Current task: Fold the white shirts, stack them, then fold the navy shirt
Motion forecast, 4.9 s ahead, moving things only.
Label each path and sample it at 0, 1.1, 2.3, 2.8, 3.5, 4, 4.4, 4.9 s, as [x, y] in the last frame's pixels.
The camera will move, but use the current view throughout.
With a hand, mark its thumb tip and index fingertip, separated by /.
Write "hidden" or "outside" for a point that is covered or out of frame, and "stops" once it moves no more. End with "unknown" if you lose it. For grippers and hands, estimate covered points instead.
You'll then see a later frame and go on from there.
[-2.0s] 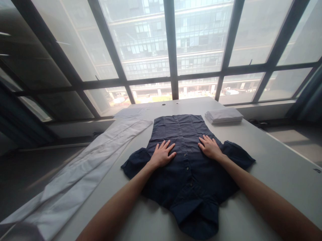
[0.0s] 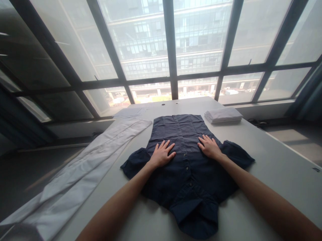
right hand: [198, 143]/[199, 138] [209, 134]/[201, 134] [220, 133]/[212, 130] stops

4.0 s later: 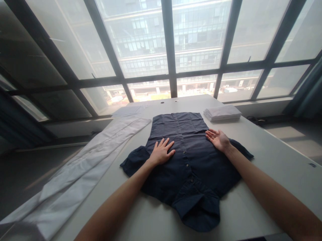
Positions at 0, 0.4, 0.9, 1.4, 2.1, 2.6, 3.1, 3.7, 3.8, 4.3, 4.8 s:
right hand: [219, 130]/[211, 128] [219, 130]/[211, 128] [219, 130]/[211, 129] [219, 130]/[211, 128] [219, 130]/[212, 129] [219, 130]/[212, 128] [219, 130]/[212, 128] [201, 133]/[193, 135] [198, 136]/[190, 139] [219, 131]/[213, 129] [219, 131]/[212, 129]

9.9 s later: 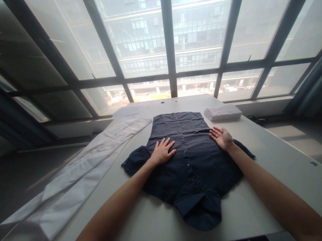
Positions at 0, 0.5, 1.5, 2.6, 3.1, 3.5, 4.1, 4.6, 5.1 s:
right hand: [222, 128]/[215, 127] [222, 128]/[215, 127] [221, 128]/[214, 126] [221, 128]/[214, 127] [217, 127]/[213, 125] [202, 133]/[195, 136] [218, 130]/[213, 127] [217, 129]/[213, 127] [206, 130]/[197, 132]

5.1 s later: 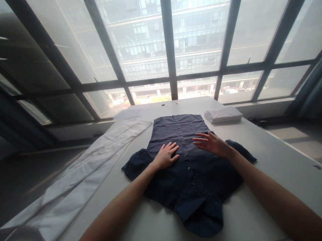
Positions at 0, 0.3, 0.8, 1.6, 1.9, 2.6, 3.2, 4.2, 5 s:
right hand: [206, 132]/[198, 135] [199, 140]/[192, 142] [213, 133]/[209, 131] stops

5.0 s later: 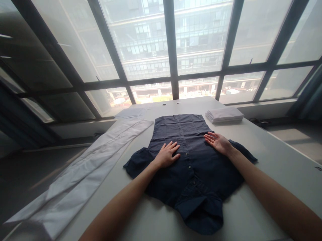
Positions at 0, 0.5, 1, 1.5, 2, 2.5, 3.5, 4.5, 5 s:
right hand: [213, 134]/[210, 132] [213, 134]/[210, 131] [213, 134]/[210, 132] [213, 134]/[210, 132] [220, 131]/[215, 129] stops

